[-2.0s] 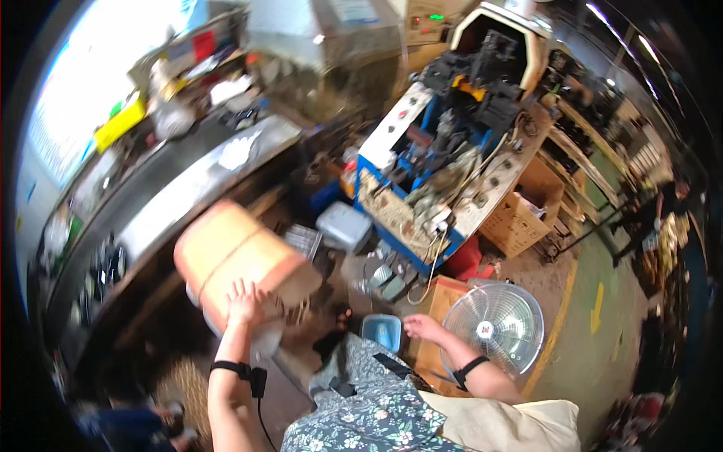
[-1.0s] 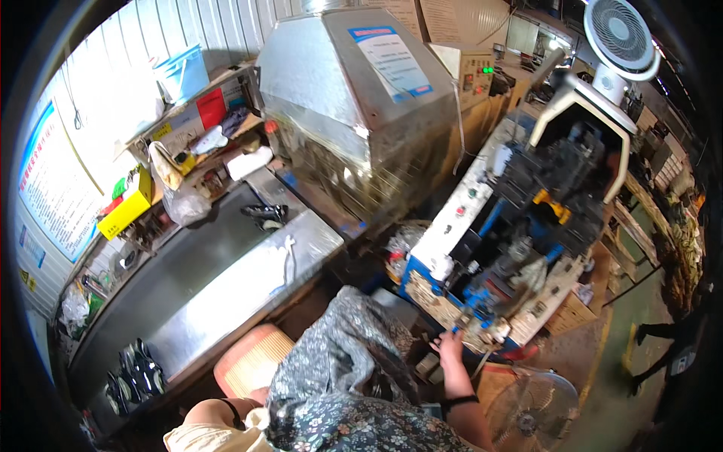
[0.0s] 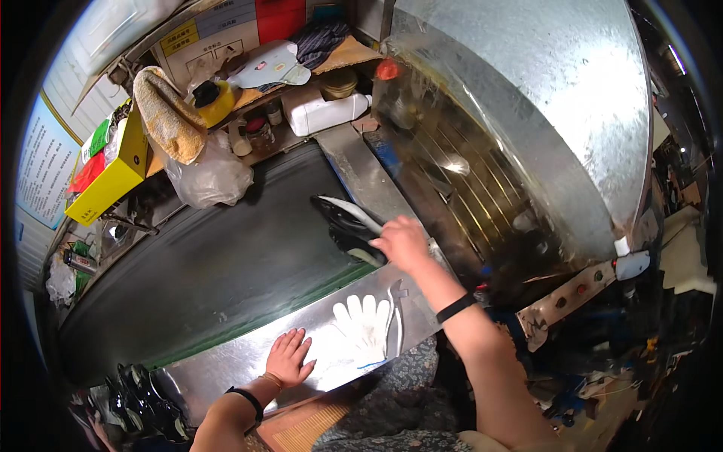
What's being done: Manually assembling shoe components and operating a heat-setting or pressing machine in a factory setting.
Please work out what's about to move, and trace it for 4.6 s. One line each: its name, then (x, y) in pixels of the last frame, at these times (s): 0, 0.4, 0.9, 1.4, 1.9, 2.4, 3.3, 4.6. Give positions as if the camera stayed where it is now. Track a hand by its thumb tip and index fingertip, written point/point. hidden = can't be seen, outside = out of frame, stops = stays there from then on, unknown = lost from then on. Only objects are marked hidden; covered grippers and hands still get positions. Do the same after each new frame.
glossy black shoe on a last: (352, 229) (378, 358) outside outside (430, 430) (412, 436) (408, 424) (402, 416)
left hand: (313, 363)/(308, 341) (305, 357)/(303, 334) outside/(375, 427) (455, 401)/(461, 405) (424, 354)/(425, 356) (420, 383)/(423, 365) (418, 387)/(424, 368) (396, 351)/(407, 347)
right hand: (373, 246)/(385, 243) (381, 302)/(385, 320) outside (447, 445)/(462, 435) (441, 379)/(445, 366) (419, 408)/(414, 398) (421, 386)/(397, 386) (419, 381)/(419, 369)

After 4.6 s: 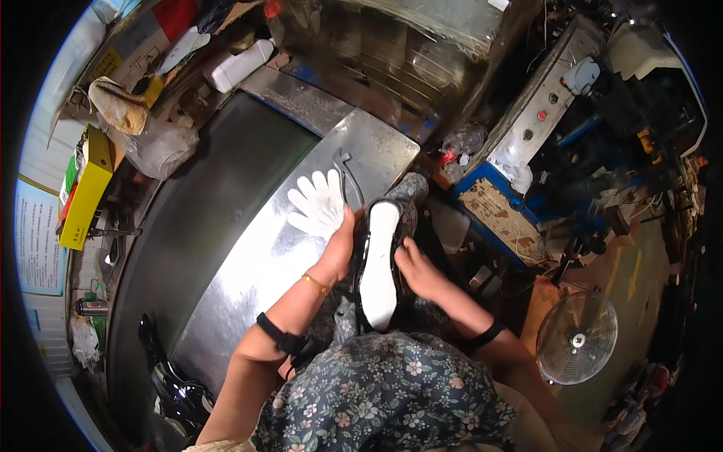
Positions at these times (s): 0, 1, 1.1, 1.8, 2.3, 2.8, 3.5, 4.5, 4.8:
glossy black shoe on a last: (380, 263) (643, 187) (687, 203) (685, 204) (688, 205) hidden hidden hidden hidden
glossy black shoe on a last: hidden hidden hidden hidden hidden hidden (159, 406) (174, 389) (223, 362)
left hand: (357, 207)/(375, 209) (379, 289)/(383, 271) (378, 301)/(382, 284) (390, 294)/(394, 283) (395, 290)/(400, 280) (235, 331)/(222, 325) (185, 354)/(172, 344) (188, 413)/(189, 391) (240, 380)/(248, 348)
right hand: (402, 241)/(402, 234) (558, 237)/(584, 200) (599, 219)/(625, 192) (620, 201)/(636, 181) (620, 189)/(637, 174) (360, 189)/(367, 174) (442, 229)/(445, 221) (466, 240)/(465, 233) (324, 349)/(274, 327)

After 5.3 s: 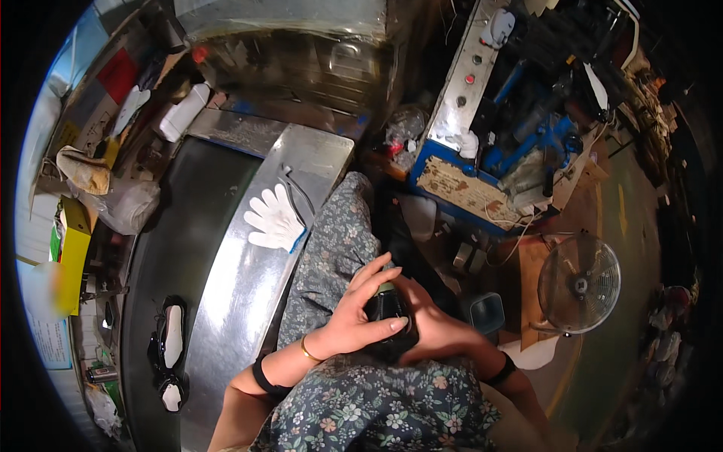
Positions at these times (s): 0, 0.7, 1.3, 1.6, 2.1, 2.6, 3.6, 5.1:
glossy black shoe on a last: (591, 90) (591, 90) (591, 90) (591, 90) (594, 106) (434, 182) (356, 316) (326, 109)
glossy black shoe on a last: (390, 316) (390, 300) (355, 147) (302, 104) stops
glossy black shoe on a last: (173, 333) (173, 333) (173, 333) (173, 333) (173, 333) (173, 333) (173, 333) (192, 287)
left hand: (402, 330)/(400, 277) (407, 273)/(410, 263) (301, 300)/(304, 299) (319, 304)/(319, 298) (356, 292)/(358, 277) (338, 186)/(354, 173) (384, 335)/(375, 274) (187, 295)/(173, 289)
right hand: (396, 358)/(390, 275) (389, 313)/(389, 273) (378, 159)/(381, 136) (319, 157)/(325, 138) (569, 133)/(590, 113) (421, 262)/(461, 206) (396, 361)/(355, 255) (426, 230)/(424, 223)

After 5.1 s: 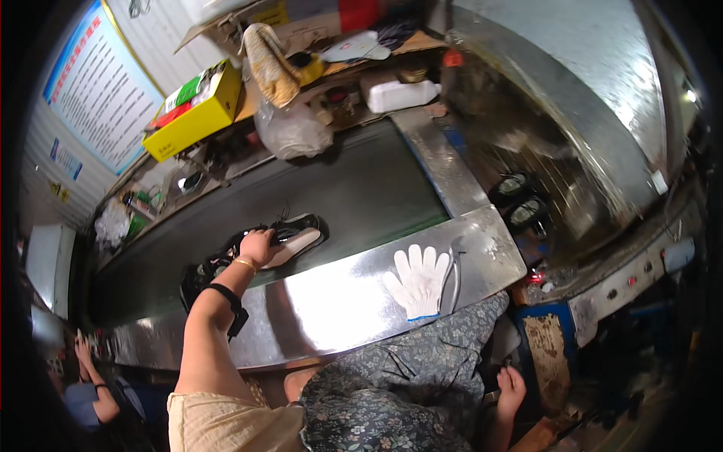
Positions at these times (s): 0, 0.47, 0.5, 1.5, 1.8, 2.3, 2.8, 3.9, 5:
glossy black shoe on a last: (289, 242) (326, 272) (341, 284) (452, 419) (466, 416) (449, 392) (452, 380) (442, 378) (526, 411)
left hand: (281, 250)/(273, 232) (328, 245)/(315, 252) (338, 256)/(325, 263) (479, 350)/(485, 360) (475, 375)/(484, 359) (457, 345)/(462, 325) (460, 339)/(462, 323) (446, 316)/(457, 317) (440, 336)/(447, 334)
right hand: (507, 373)/(510, 366) (497, 357)/(501, 347) (491, 356)/(503, 339) (464, 392)/(475, 373) (464, 387)/(480, 367) (480, 374)/(455, 374) (457, 365)/(466, 356) (469, 366)/(464, 360) (504, 409)/(520, 371)

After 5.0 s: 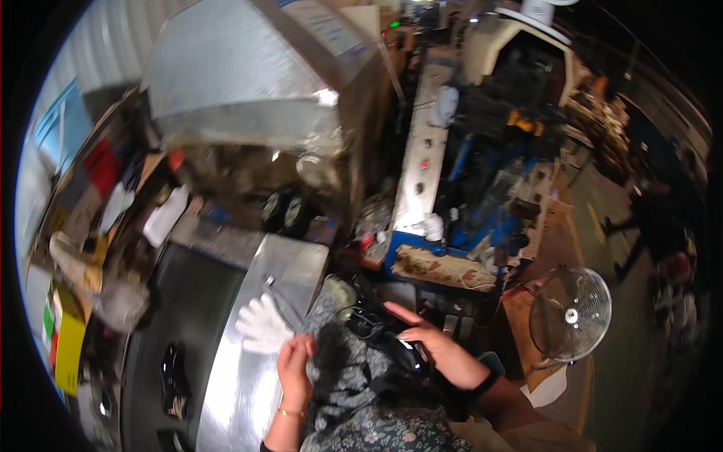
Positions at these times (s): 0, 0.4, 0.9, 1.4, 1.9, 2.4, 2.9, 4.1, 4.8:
glossy black shoe on a last: (378, 325) (587, 152) (576, 151) (594, 150) (516, 137) (498, 184) stops
glossy black shoe on a last: (174, 381) (174, 381) (174, 381) (174, 381) (174, 381) (180, 353) (308, 358) (345, 410) (384, 381)
left hand: (303, 344)/(309, 338) (332, 360)/(337, 360) (328, 359)/(333, 359) (330, 354)/(335, 354) (216, 376)/(197, 365) (192, 344)/(181, 334) (312, 385)/(325, 374) (387, 419)/(380, 399) (341, 358)/(360, 357)
right hand: (404, 338)/(386, 306) (538, 201)/(552, 170) (520, 198)/(530, 167) (517, 184)/(529, 163) (536, 154)/(540, 136) (411, 331)/(409, 325) (319, 294)/(313, 277) (365, 450)/(345, 404) (423, 375)/(409, 358)

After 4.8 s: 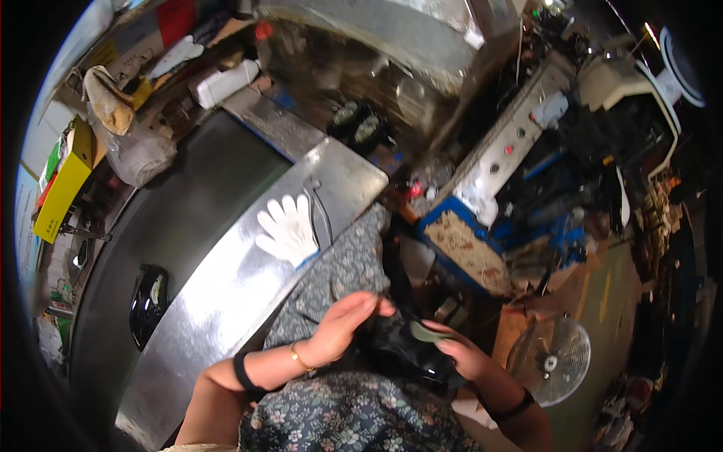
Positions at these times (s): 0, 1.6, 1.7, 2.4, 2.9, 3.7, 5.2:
glossy black shoe on a last: (407, 345) (306, 133) stops
glossy black shoe on a last: (148, 305) (348, 310) (355, 314) (407, 367) (359, 302) (358, 309) (342, 311)
left hand: (365, 301)/(382, 307) (315, 325)/(334, 326) (341, 338)/(361, 348) (425, 370)/(419, 330) (364, 256)/(361, 233) (357, 271)/(352, 253) (335, 240)/(335, 246)
right hand: (431, 350)/(422, 326) (398, 303)/(410, 239) (413, 331)/(420, 261) (407, 400)/(421, 364) (373, 289)/(369, 289) (366, 290)/(375, 286) (347, 227)/(350, 229)

